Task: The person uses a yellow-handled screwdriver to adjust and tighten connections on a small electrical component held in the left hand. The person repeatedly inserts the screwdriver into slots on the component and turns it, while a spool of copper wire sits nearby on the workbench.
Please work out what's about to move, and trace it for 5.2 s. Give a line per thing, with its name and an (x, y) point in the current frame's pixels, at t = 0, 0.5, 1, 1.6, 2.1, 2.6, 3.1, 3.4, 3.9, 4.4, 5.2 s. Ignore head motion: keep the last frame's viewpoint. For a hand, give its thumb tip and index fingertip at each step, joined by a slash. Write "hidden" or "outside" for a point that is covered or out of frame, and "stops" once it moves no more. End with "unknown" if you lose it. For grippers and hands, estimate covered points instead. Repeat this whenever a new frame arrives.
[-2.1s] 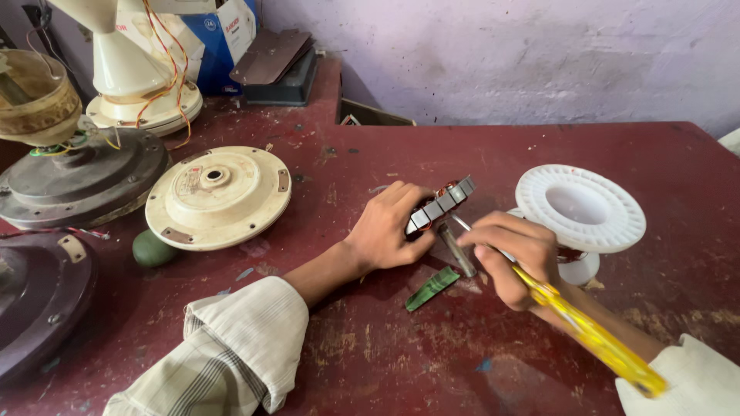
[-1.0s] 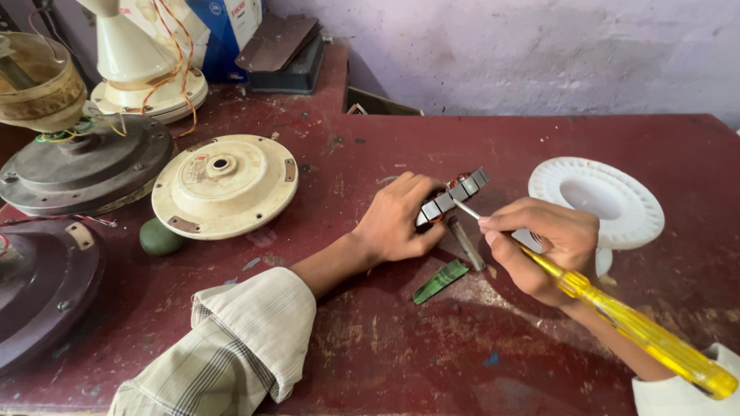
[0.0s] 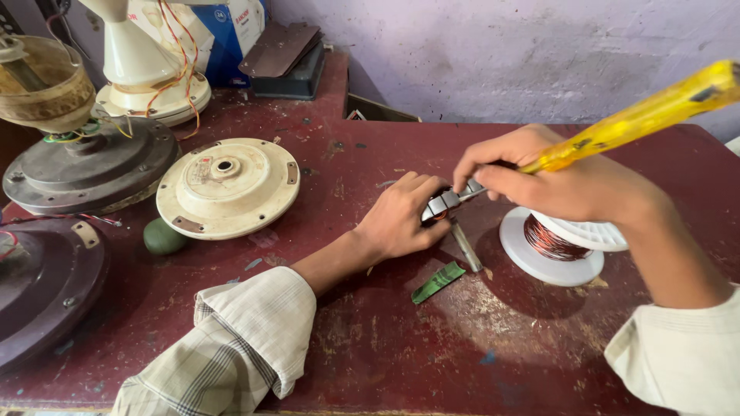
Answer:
yellow-handled screwdriver: (572, 149) (571, 175) (492, 253) (590, 195) (569, 189) (490, 279) (591, 152) (587, 171) (590, 165) (588, 174) (585, 148)
fan motor stator with metal shaft: (446, 203) (444, 206) (430, 214) (450, 206) (448, 207) (452, 191) (451, 202) stops
left hand: (443, 225)/(439, 194) (454, 216)/(446, 192) (449, 215)/(439, 202) (460, 209)/(441, 201) (462, 210)/(440, 202) (450, 217)/(433, 200) (458, 211)/(438, 200) stops
right hand: (475, 184)/(460, 191) (473, 192)/(459, 190) (470, 220)/(462, 224) (492, 195)/(460, 198) (469, 194)/(459, 202) (456, 229)/(460, 230) (492, 176)/(475, 188) (487, 191)/(476, 195) (490, 189)/(477, 199) (488, 195)/(476, 201) (489, 182)/(472, 205)

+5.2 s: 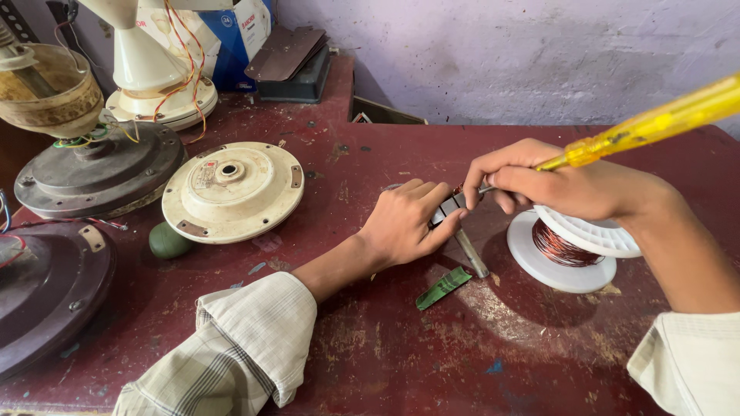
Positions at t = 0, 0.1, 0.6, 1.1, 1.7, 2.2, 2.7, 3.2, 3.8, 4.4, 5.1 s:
yellow-handled screwdriver: (593, 148) (591, 177) (588, 144) (585, 147) (593, 147) (598, 151) (597, 114) (586, 188) (611, 149) (606, 131) (599, 119)
right hand: (494, 184)/(476, 208) (489, 204)/(470, 221) (493, 181)/(483, 207) (485, 186)/(471, 210) (489, 183)/(475, 205) (497, 184)/(481, 192) (504, 161)/(488, 189) (486, 194)/(475, 211) (504, 178)/(491, 200) (504, 172)/(506, 191) (504, 164)/(507, 189)

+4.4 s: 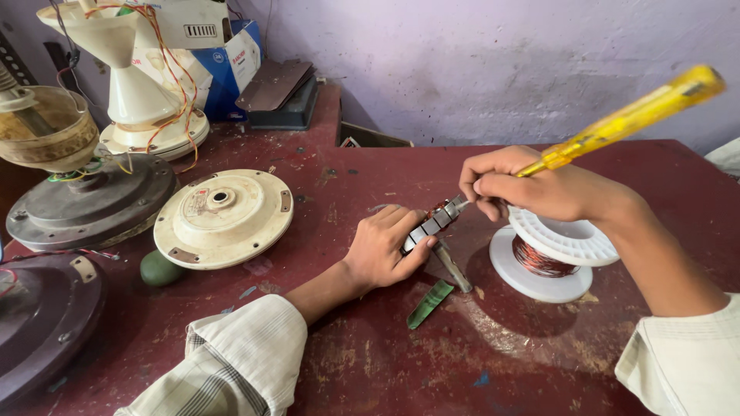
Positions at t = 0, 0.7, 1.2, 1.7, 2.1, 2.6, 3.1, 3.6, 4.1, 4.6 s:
yellow-handled screwdriver: (567, 151) (559, 141) (559, 138) (564, 153) (560, 177) (574, 174) (566, 163) (563, 137) (560, 137) (556, 165)
right hand: (479, 191)/(482, 208) (478, 184)/(483, 207) (478, 187)/(482, 209) (476, 195)/(483, 215) (481, 204)/(489, 223) (480, 196)/(489, 219) (474, 196)/(484, 218) (475, 182)/(479, 202) (481, 181)/(483, 198) (472, 198)/(474, 219)

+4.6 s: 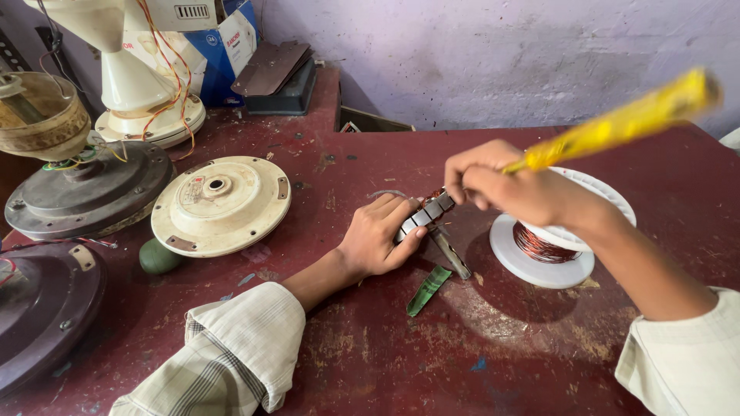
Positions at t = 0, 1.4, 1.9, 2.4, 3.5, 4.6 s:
yellow-handled screwdriver: (555, 150) (582, 134) (565, 157) (576, 144) (558, 152) (572, 147)
right hand: (468, 185)/(471, 207) (483, 176)/(484, 204) (470, 188)/(471, 213) (473, 183)/(473, 210) (469, 189)/(466, 216) (471, 183)/(477, 210)

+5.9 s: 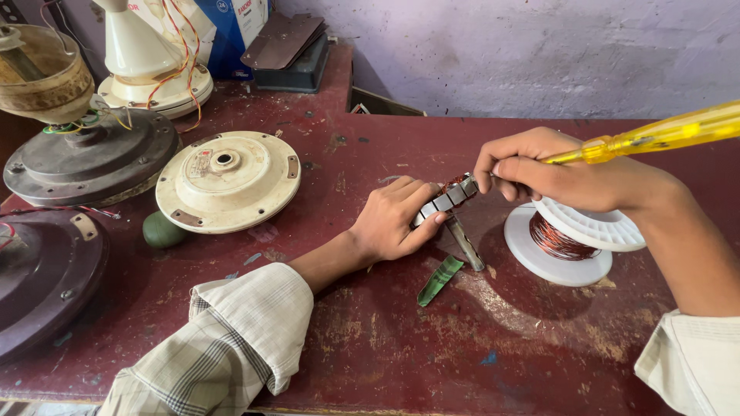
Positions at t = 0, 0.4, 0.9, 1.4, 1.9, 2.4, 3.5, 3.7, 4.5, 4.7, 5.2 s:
yellow-handled screwdriver: (608, 147) (605, 111) (611, 136) (604, 154) (618, 138) (610, 139) (608, 163) (614, 158) (618, 145) (617, 140) (601, 172)
right hand: (498, 175)/(494, 199) (501, 157)/(495, 182) (497, 168)/(497, 196) (494, 179)/(502, 201) (501, 174)/(511, 201) (496, 177)/(504, 205) (497, 190)/(504, 205) (503, 188)/(517, 204) (508, 180)/(523, 201) (507, 178)/(520, 200) (497, 195)/(509, 211)

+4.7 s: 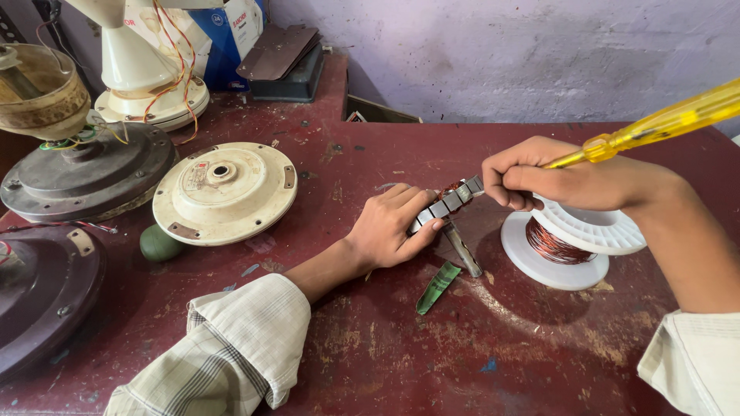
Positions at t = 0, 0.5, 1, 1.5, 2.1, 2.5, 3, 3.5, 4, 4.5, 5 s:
yellow-handled screwdriver: (608, 144) (593, 176) (589, 185) (600, 132) (599, 126) (592, 161) (603, 134) (606, 143) (628, 132) (615, 120) (606, 113)
right hand: (501, 184)/(514, 206) (491, 201)/(504, 217) (491, 205)/(504, 215) (495, 179)/(513, 201) (495, 177)/(512, 196) (486, 187)/(504, 208) (496, 180)/(511, 203) (497, 187)/(503, 211) (511, 171)/(501, 184) (509, 160)/(506, 171) (506, 153)/(501, 171)

